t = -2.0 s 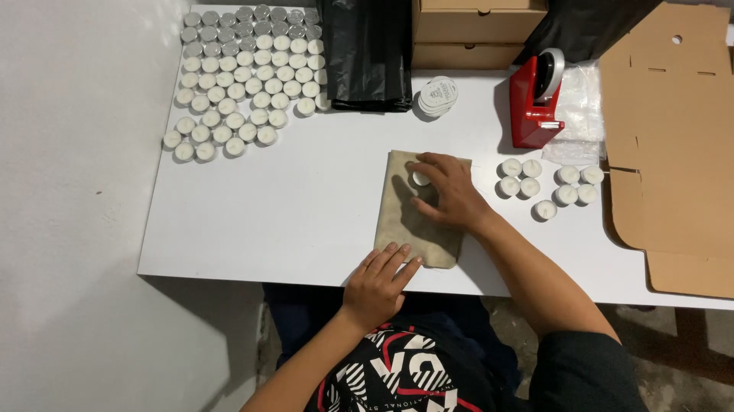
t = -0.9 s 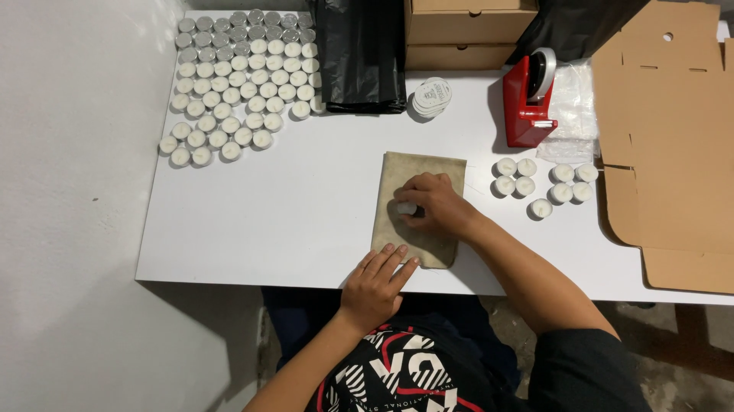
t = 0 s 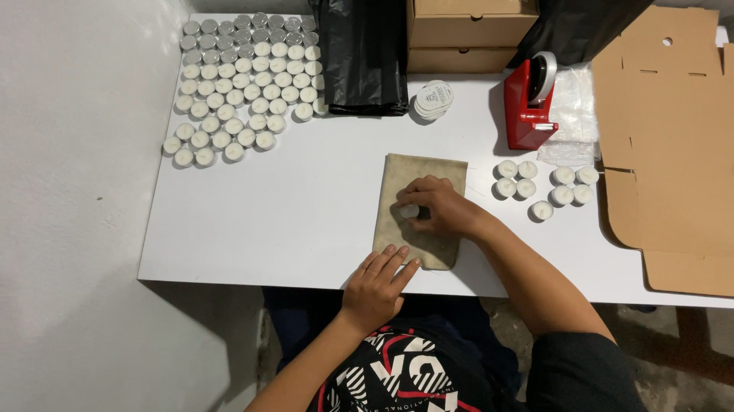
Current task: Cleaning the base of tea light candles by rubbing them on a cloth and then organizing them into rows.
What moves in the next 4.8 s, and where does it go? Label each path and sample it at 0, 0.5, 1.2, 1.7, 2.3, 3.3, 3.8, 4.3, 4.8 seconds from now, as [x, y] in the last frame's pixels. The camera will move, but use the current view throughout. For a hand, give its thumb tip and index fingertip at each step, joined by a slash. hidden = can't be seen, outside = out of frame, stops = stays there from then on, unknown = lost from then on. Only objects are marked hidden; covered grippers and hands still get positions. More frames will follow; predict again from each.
white tea light candle: [409, 211] [410, 211] [514, 208] [519, 209] [526, 210] stops
white tea light candle: [234, 152] [234, 152] [234, 152] [234, 152] [234, 152] [234, 152] [403, 214] [392, 221] [396, 193]
left hand: [393, 284]/[417, 259] [394, 284]/[417, 259] [394, 283]/[418, 261] [401, 287]/[421, 261] [261, 176]/[239, 153] [416, 276]/[410, 243] [421, 282]/[403, 254] stops
right hand: [408, 222]/[400, 205] [408, 224]/[399, 209] [510, 214]/[509, 202] [508, 227]/[512, 218] [455, 239]/[457, 224] [457, 235]/[461, 217] [404, 222]/[398, 204] [390, 230]/[383, 213] [395, 201]/[391, 183]

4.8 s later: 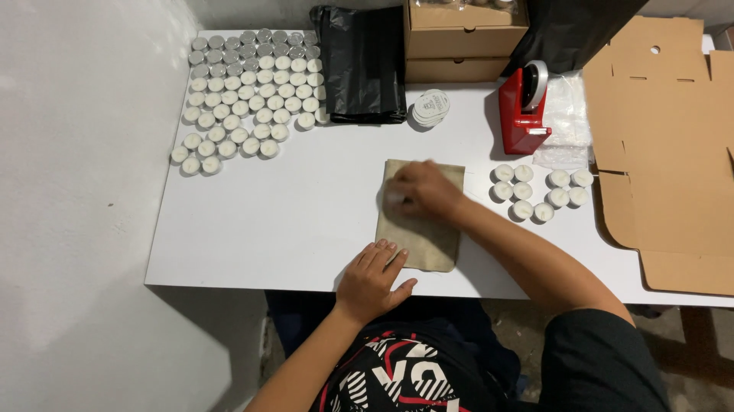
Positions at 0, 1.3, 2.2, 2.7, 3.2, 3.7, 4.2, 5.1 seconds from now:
white tea light candle: [395, 197] [404, 217] [415, 211] stops
left hand: [418, 278]/[406, 252] [419, 286]/[404, 256] [430, 307]/[422, 254] [431, 301]/[422, 254] [432, 297]/[419, 256] stops
right hand: [394, 205]/[390, 188] [403, 225]/[393, 194] [408, 223]/[411, 198] [417, 223]/[407, 212] [412, 232]/[403, 190] [406, 225]/[410, 194] stops

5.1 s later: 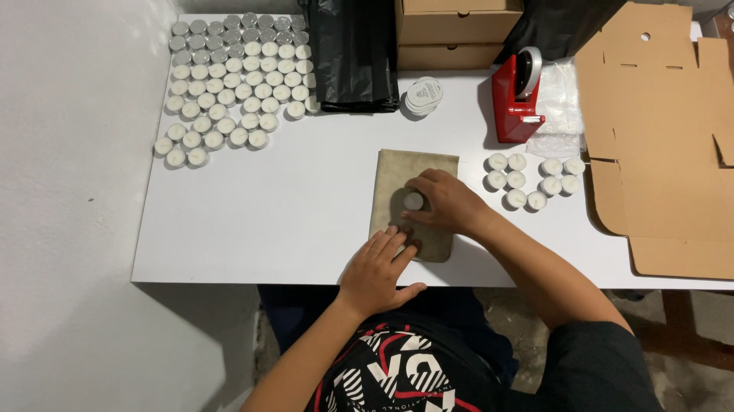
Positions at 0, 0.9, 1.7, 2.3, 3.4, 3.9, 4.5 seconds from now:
white tea light candle: [414, 201] [425, 184] [453, 167] [416, 188] [418, 175] [418, 176] [409, 191]
right hand: [407, 215]/[409, 188] [425, 192]/[419, 176] [467, 169]/[448, 149] [413, 198]/[409, 177] [419, 186]/[417, 167] [415, 187]/[418, 167] [403, 199]/[406, 180]

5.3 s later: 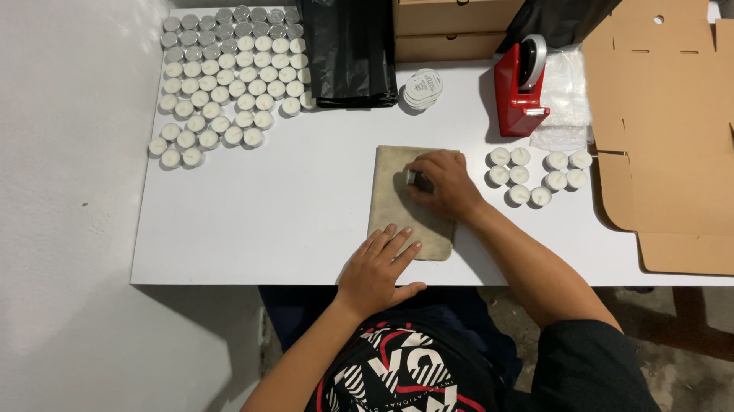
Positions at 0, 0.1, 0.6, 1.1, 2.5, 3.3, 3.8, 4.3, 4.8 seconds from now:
white tea light candle: [411, 177] [415, 169] [406, 191] [407, 198] [380, 193] [383, 210] [401, 159] [410, 150] [396, 190]
left hand: [428, 285]/[420, 244] [427, 285]/[419, 244] [428, 284]/[420, 242] [428, 286]/[420, 244] [379, 274]/[394, 252] stops
right hand: [409, 189]/[410, 167] [414, 183]/[416, 161] [405, 202]/[402, 183] [402, 209]/[404, 188] [377, 206]/[375, 183] [381, 222]/[380, 202] [399, 173]/[397, 150] [407, 164]/[409, 143] [394, 199]/[393, 179]

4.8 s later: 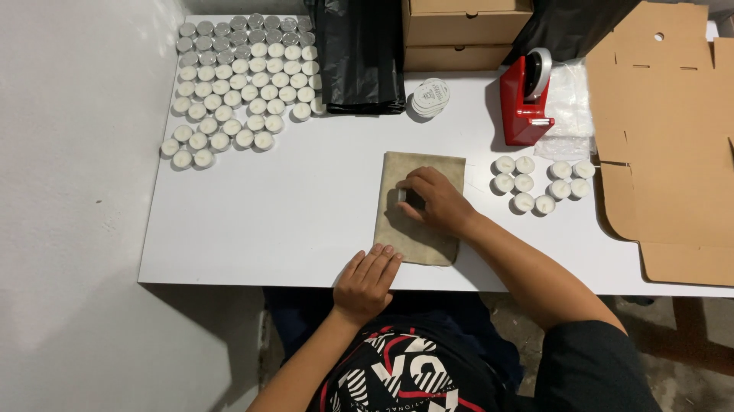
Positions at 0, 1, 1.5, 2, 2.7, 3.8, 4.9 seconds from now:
white tea light candle: [403, 196] [404, 190] [405, 189] [420, 164] [406, 191] [417, 201] [419, 210]
left hand: [379, 277]/[401, 255] [380, 276]/[402, 255] [378, 273]/[400, 255] [376, 275]/[399, 254] [378, 276]/[400, 255] [386, 280]/[399, 256] [419, 242]/[399, 190]
right hand: [400, 204]/[400, 185] [401, 202]/[401, 181] [400, 198]/[401, 180] [417, 174]/[420, 154] [405, 203]/[405, 183] [421, 222]/[411, 181] [417, 222]/[409, 202]

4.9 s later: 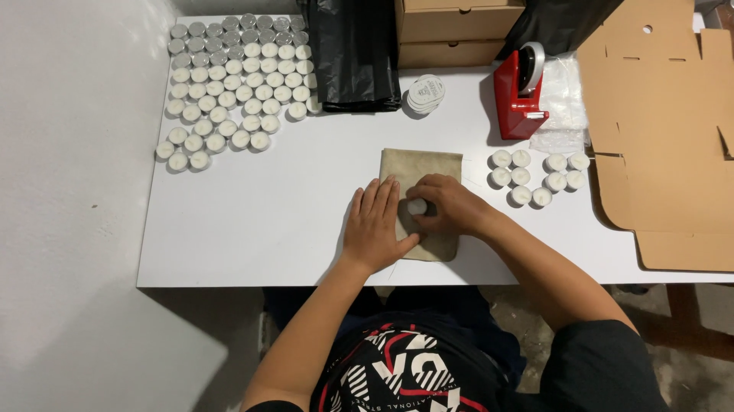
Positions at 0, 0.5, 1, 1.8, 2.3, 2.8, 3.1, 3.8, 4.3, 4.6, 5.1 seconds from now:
white tea light candle: [417, 206] [418, 210] [436, 177] [430, 171] [405, 212] [418, 196] [427, 180] [428, 148] [394, 170] [392, 152] [442, 133]
left hand: [418, 237]/[397, 186] [422, 243]/[394, 183] [426, 243]/[393, 183] [428, 245]/[388, 178] [427, 252]/[386, 174] [430, 252]/[395, 185] [430, 252]/[395, 185] [431, 253]/[394, 185] [430, 252]/[393, 199] [431, 252]/[395, 194] [432, 252]/[396, 190]
right hand: [415, 217]/[407, 198] [418, 220]/[411, 204] [436, 189]/[432, 170] [427, 182]/[425, 164] [405, 222]/[400, 204] [417, 207]/[413, 187] [427, 192]/[424, 174] [426, 161]/[423, 140] [393, 180]/[388, 165] [392, 164]/[387, 146] [457, 126]/[428, 119]

